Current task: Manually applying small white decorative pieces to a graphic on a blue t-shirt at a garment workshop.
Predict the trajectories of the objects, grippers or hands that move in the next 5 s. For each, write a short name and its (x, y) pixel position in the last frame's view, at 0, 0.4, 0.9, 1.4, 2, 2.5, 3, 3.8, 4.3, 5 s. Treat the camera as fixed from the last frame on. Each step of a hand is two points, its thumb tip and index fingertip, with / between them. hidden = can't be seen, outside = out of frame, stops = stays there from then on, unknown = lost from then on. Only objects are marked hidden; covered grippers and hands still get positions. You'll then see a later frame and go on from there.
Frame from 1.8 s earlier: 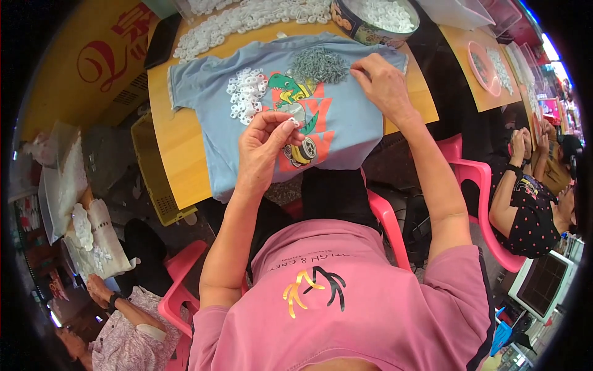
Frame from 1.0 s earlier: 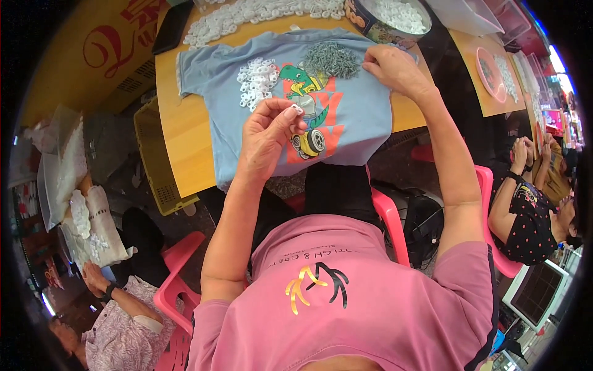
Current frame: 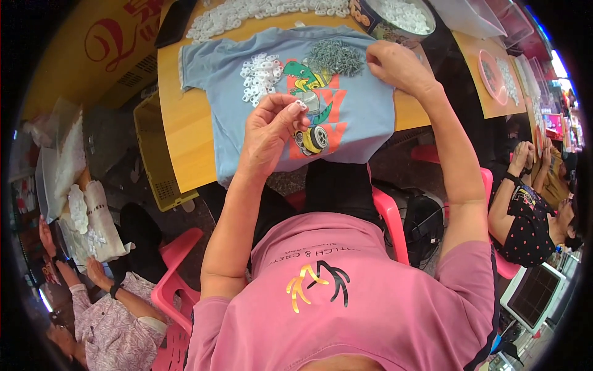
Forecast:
right hand: (374, 62)/(376, 59) (371, 64)/(375, 62) (371, 59)/(376, 57) (375, 62)/(375, 55) (373, 58)/(369, 53) (319, 96)/(315, 95) (317, 97)/(314, 98) (314, 100)/(311, 98) (315, 97)/(314, 100) (316, 95)/(313, 98)

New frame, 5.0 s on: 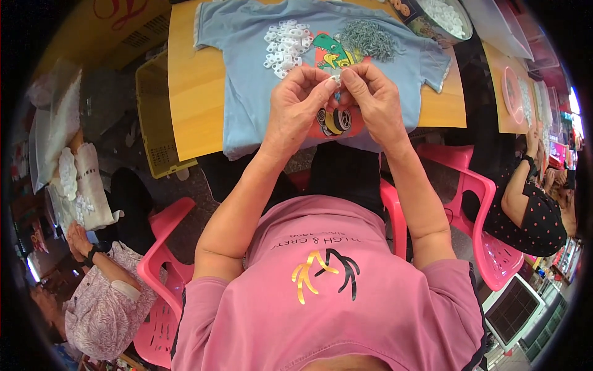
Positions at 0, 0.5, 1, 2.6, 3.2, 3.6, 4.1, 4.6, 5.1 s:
small white plastic piece: (335, 80) (332, 79) (334, 80) (336, 85) (346, 90) (348, 90) (345, 87) (335, 83) (333, 79)
small white plastic ring piece: hidden hidden hidden hidden hidden hidden outside (340, 53) (347, 69)
left hand: (332, 83)/(330, 81) (332, 81)/(330, 81) (331, 81)/(328, 79) (333, 85)/(332, 86) (343, 92)/(342, 90) (345, 92)/(343, 90) (342, 90)/(341, 89) (331, 85)/(329, 83) (328, 81)/(325, 80)
right hand: (346, 73)/(340, 76) (340, 75)/(338, 79) (345, 71)/(344, 74) (310, 33)/(311, 31) (231, 13)/(225, 10) (226, 1)/outside outside (348, 55)/(336, 43) (358, 73)/(352, 63)

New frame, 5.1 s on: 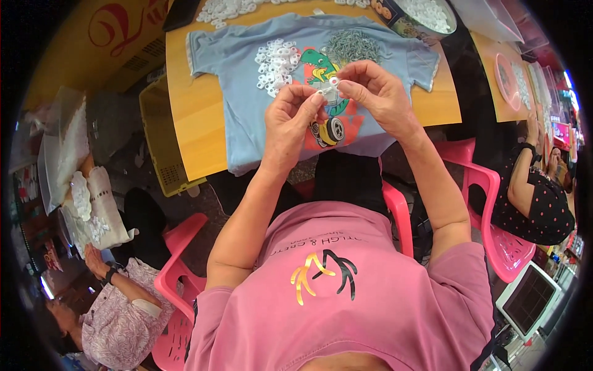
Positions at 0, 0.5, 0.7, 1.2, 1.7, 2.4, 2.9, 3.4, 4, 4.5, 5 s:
small white plastic piece: (322, 93) (321, 91) (321, 92) (319, 89) (319, 87) (305, 122) (277, 121) hidden hidden hidden hidden
small white plastic ring piece: (335, 82) (333, 83) (331, 84) (322, 86) (320, 83) (305, 121) (277, 119) hidden hidden hidden hidden
left hand: (317, 95)/(316, 94) (318, 94)/(318, 93) (318, 94)/(318, 92) (314, 92)/(316, 91) (313, 89)/(314, 87) (306, 135)/(335, 121) (285, 128)/(303, 118) (144, 115)/(125, 111) (288, 111)/(292, 99) (297, 119)/(301, 109) (292, 102)/(296, 97)
right hand: (344, 84)/(338, 75) (342, 86)/(338, 76) (341, 88)/(337, 77) (331, 92)/(329, 81) (329, 90)/(326, 80) (319, 121)/(328, 61) (288, 123)/(303, 67) (377, 67)/(376, 59) (368, 70)/(371, 65) (293, 79)/(297, 71) (310, 81)/(303, 79)

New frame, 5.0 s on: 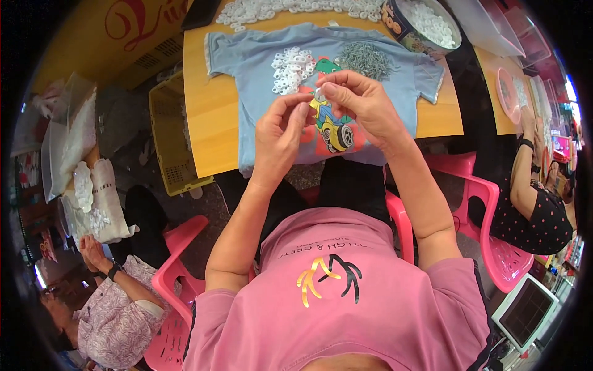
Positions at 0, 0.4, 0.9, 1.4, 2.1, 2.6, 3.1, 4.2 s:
small white plastic piece: (320, 94) (325, 116) (308, 101) (315, 105) stops
left hand: (306, 107)/(310, 103) (318, 113)/(323, 108) (304, 103)/(305, 97) (311, 107)/(313, 100) (308, 107)/(309, 102) stops
right hand: (326, 89)/(318, 87) (334, 112)/(322, 100) (403, 77)/(402, 72) (401, 66)/(403, 63) (402, 66)/(405, 62) (402, 66)/(406, 61) (402, 69)/(405, 64) (398, 84)/(391, 77)

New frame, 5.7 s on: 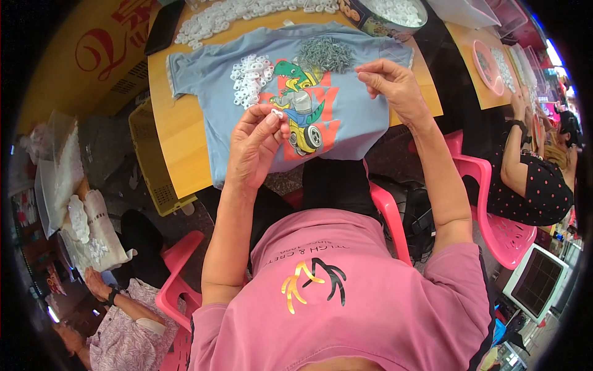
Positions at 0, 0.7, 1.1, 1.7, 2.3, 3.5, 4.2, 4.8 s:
small white plastic piece: hidden (280, 109) (275, 107) (268, 104) (268, 104) hidden hidden (312, 104)
tiny grey metal spring: (356, 71) (356, 72) (353, 81) (347, 96) hidden hidden hidden (316, 102)
right hand: (362, 75)/(357, 71) (363, 77)/(358, 70) (360, 87)/(355, 70) (356, 98)/(348, 86) (357, 95)/(350, 86) (357, 108)/(350, 104) (316, 101)/(312, 95) (325, 97)/(321, 93)

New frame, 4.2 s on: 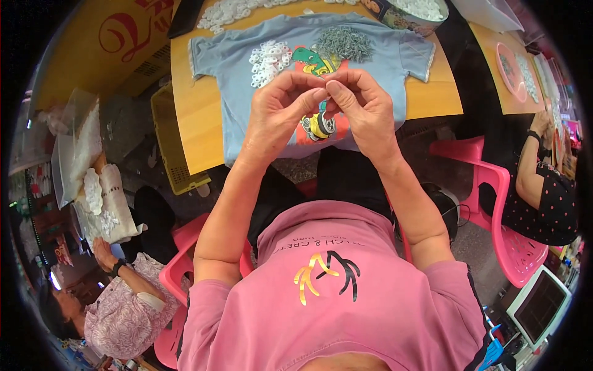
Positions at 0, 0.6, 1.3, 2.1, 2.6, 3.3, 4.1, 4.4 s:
small white plastic piece: hidden (326, 88) (327, 90) (324, 89) (325, 99) (307, 86) (283, 85) (284, 85)
left hand: (323, 94)/(322, 84) (324, 92)/(323, 88) (327, 94)/(325, 93) (325, 90)/(324, 90) (325, 101)/(321, 105) (311, 92)/(312, 93) (286, 90)/(291, 92) (287, 90)/(292, 92)
right hand: (331, 86)/(328, 81) (340, 83)/(337, 80) (345, 83)/(334, 85) (345, 83)/(337, 83) (343, 101)/(344, 94) (321, 90)/(323, 88) (224, 34)/(232, 28) (226, 31)/(232, 25)

